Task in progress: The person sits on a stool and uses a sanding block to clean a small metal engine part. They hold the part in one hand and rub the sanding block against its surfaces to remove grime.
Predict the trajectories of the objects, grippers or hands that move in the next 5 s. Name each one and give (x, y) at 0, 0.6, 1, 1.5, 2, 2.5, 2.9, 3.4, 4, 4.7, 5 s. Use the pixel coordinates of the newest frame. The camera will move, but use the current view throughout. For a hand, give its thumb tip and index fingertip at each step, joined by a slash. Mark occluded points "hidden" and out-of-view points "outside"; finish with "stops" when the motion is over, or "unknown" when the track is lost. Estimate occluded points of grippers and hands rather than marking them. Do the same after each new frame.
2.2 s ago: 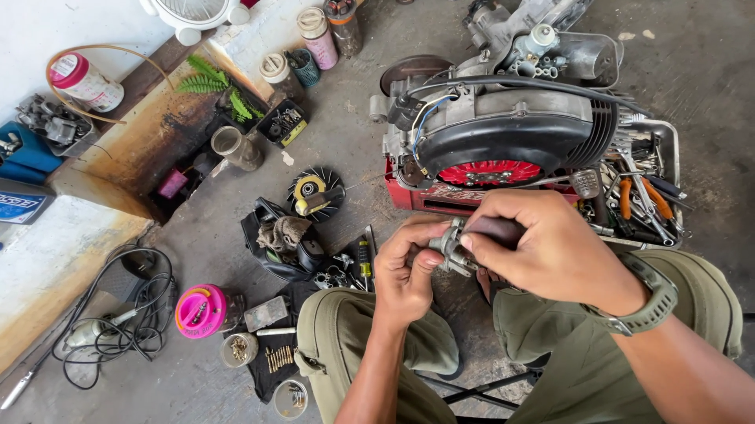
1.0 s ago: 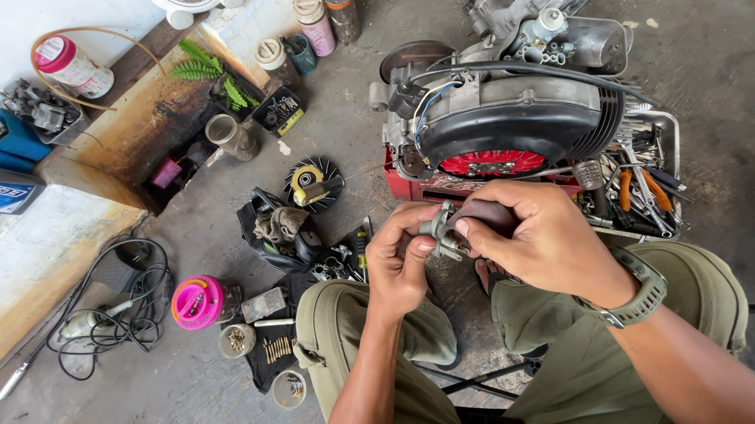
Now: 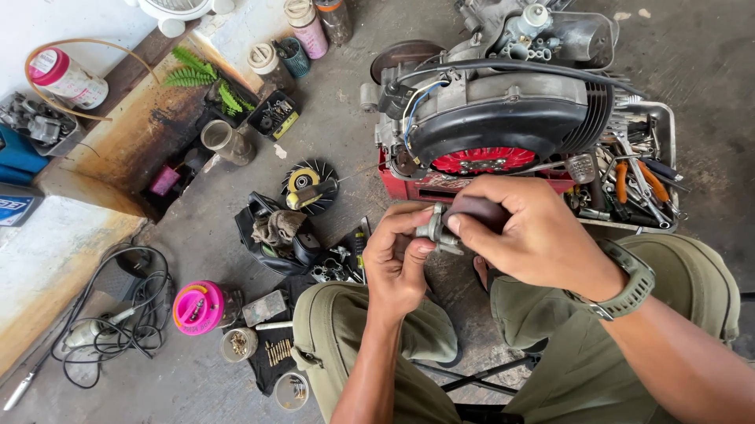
small grey metal engine part: (436, 230) (437, 230) (439, 234) (442, 234) (436, 234) (426, 237) (429, 241) (434, 247) (428, 260) (424, 240) (425, 240)
dark brown sanding block: (478, 212) (475, 206) (477, 212) (483, 210) (480, 210) (497, 221) (489, 225) (495, 227) (491, 243) (480, 235) (474, 246)
left hand: (427, 239)/(430, 218) (425, 240)/(429, 218) (427, 242)/(435, 219) (429, 243)/(437, 220) (423, 242)/(434, 219) (406, 248)/(420, 219) (408, 249)/(426, 220) (413, 255)/(435, 228) (407, 261)/(434, 238) (406, 250)/(420, 218) (407, 247)/(426, 220)
right hand: (453, 220)/(460, 224) (452, 216)/(467, 222) (454, 223)/(460, 227) (457, 224)/(460, 230) (453, 223)/(459, 228) (468, 233)/(462, 239) (462, 237)/(458, 235) (466, 239)/(465, 238) (470, 256)/(461, 254) (453, 243)/(453, 236) (449, 245)/(441, 237)

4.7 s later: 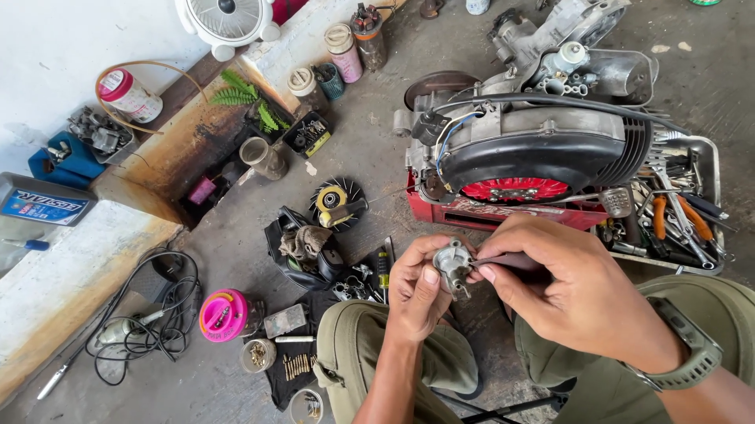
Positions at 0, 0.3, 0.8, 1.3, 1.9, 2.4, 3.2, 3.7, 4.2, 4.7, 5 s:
dark brown sanding block: (513, 265) (507, 275) (511, 286) (507, 276) (490, 270) (495, 271) (504, 272) (496, 275) (492, 273) stops
left hand: (436, 274)/(450, 243) (438, 271)/(457, 245) (446, 264)/(467, 250) (432, 249)/(465, 260) (437, 250)/(448, 262) (434, 249)/(446, 263) (440, 252)/(457, 265) (451, 253)/(463, 263) (445, 250)/(461, 262) stops
right hand: (486, 271)/(486, 263) (481, 273)/(473, 264) (481, 272)/(479, 270) (480, 281)/(474, 273) (470, 264)/(466, 270) (480, 266)/(460, 277) (475, 277)/(472, 275) stops

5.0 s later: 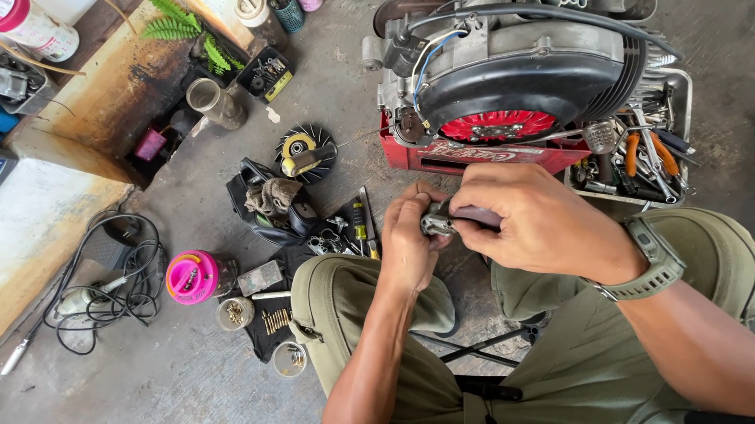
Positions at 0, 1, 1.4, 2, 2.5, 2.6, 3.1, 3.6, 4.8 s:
small grey metal engine part: (436, 220) (434, 241) (429, 253) (423, 249) (421, 252) (421, 247) (424, 227) stops
dark brown sanding block: (477, 217) (511, 234) (512, 248) (509, 244) (505, 249) (501, 246) (482, 209) hidden (461, 223)
left hand: (424, 195)/(441, 207) (425, 204)/(445, 220) (423, 213)/(446, 235) (418, 201)/(442, 232) (421, 203)/(443, 235) (417, 201)/(440, 229) (398, 196)/(431, 204) (388, 199)/(424, 206) (391, 202)/(426, 206)
right hand: (454, 223)/(462, 218) (471, 250)/(473, 244) (471, 265)/(472, 258) (465, 261)/(462, 254) (459, 264)/(456, 257) (455, 255)/(449, 251) (442, 210)/(445, 216) (433, 216)/(426, 220) (433, 218)/(428, 213)

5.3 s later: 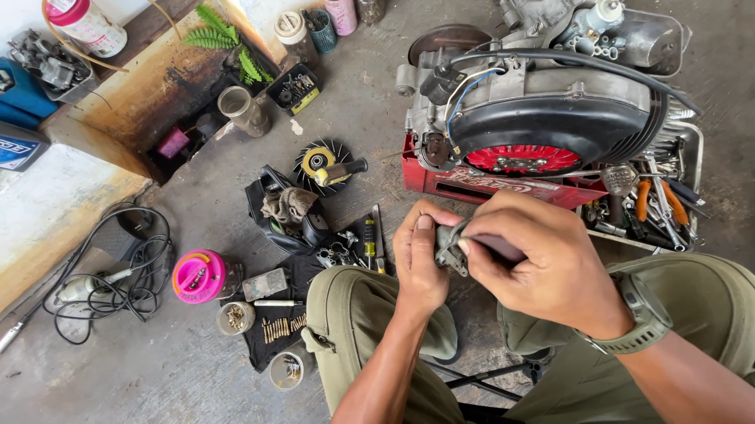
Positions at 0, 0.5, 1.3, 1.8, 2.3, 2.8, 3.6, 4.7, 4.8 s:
small grey metal engine part: (449, 247) (449, 248) (450, 246) (449, 246) (451, 245) (452, 244) (446, 254) (431, 259) (429, 260)
dark brown sanding block: (497, 247) (498, 243) (498, 245) (495, 246) (497, 245) (499, 240) (494, 264) hidden hidden
left hand: (425, 219)/(457, 225) (424, 219)/(456, 226) (425, 218)/(457, 225) (423, 216)/(455, 225) (425, 218)/(455, 225) (425, 216)/(455, 223) (421, 223)/(451, 232) (394, 227)/(448, 244) (393, 227)/(446, 243)
right hand: (466, 239)/(470, 234) (469, 234)/(477, 228) (470, 240)/(470, 235) (466, 240)/(468, 237) (470, 240)/(471, 236) (470, 236)/(474, 233) (463, 254)/(463, 248) (457, 269)/(440, 275) (452, 272)/(436, 272)

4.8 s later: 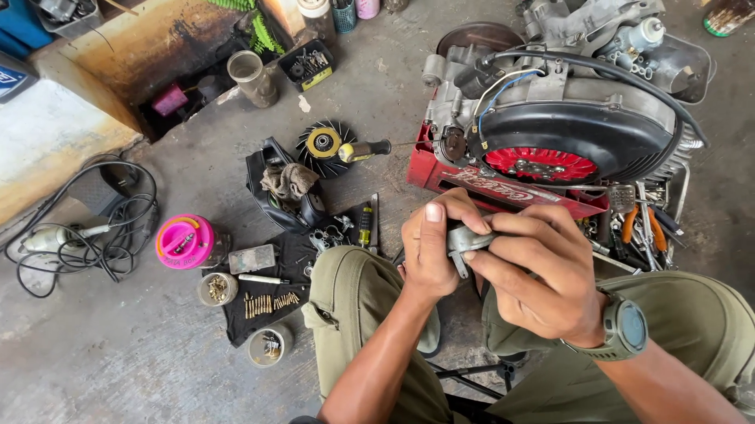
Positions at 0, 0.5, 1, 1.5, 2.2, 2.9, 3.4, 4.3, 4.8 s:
small grey metal engine part: (465, 245) (462, 249) (462, 250) (461, 252) (519, 235) (611, 178) (554, 181) (532, 186) (536, 185)
left hand: (435, 207)/(482, 231) (434, 211)/(481, 234) (434, 211)/(481, 237) (434, 212)/(481, 238) (488, 198)/(533, 212) (589, 134)/(617, 163) (534, 138)/(565, 164) (508, 141)/(546, 170) (515, 139)/(551, 170)
right hand: (489, 258)/(471, 258) (489, 255)/(468, 260) (493, 259)/(466, 264) (495, 259)/(469, 269) (546, 250)/(526, 248) (658, 188)/(632, 190) (592, 184)/(570, 191) (561, 200)/(547, 200) (565, 197)/(542, 200)

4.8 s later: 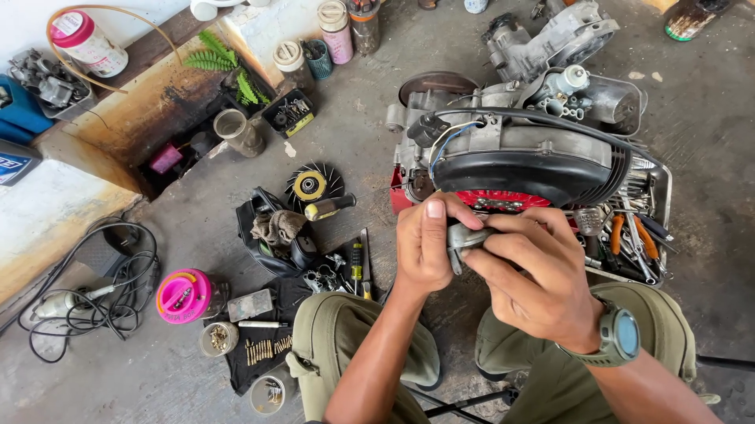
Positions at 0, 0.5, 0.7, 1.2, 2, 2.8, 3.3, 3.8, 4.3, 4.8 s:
left hand: (435, 204)/(478, 223) (431, 202)/(474, 221) (429, 202)/(474, 221) (428, 207)/(474, 235) (431, 205)/(476, 226) (429, 188)/(467, 217) (434, 189)/(478, 223) (434, 192)/(478, 219) (428, 193)/(472, 216) (434, 195)/(482, 219)
right hand: (485, 253)/(468, 255) (479, 257)/(466, 261) (494, 258)/(484, 252) (496, 264)/(487, 256) (484, 250)/(464, 254) (483, 249)/(454, 255) (513, 249)/(473, 278) (489, 253)/(457, 254) (484, 248)/(454, 261) (496, 244)/(472, 266)

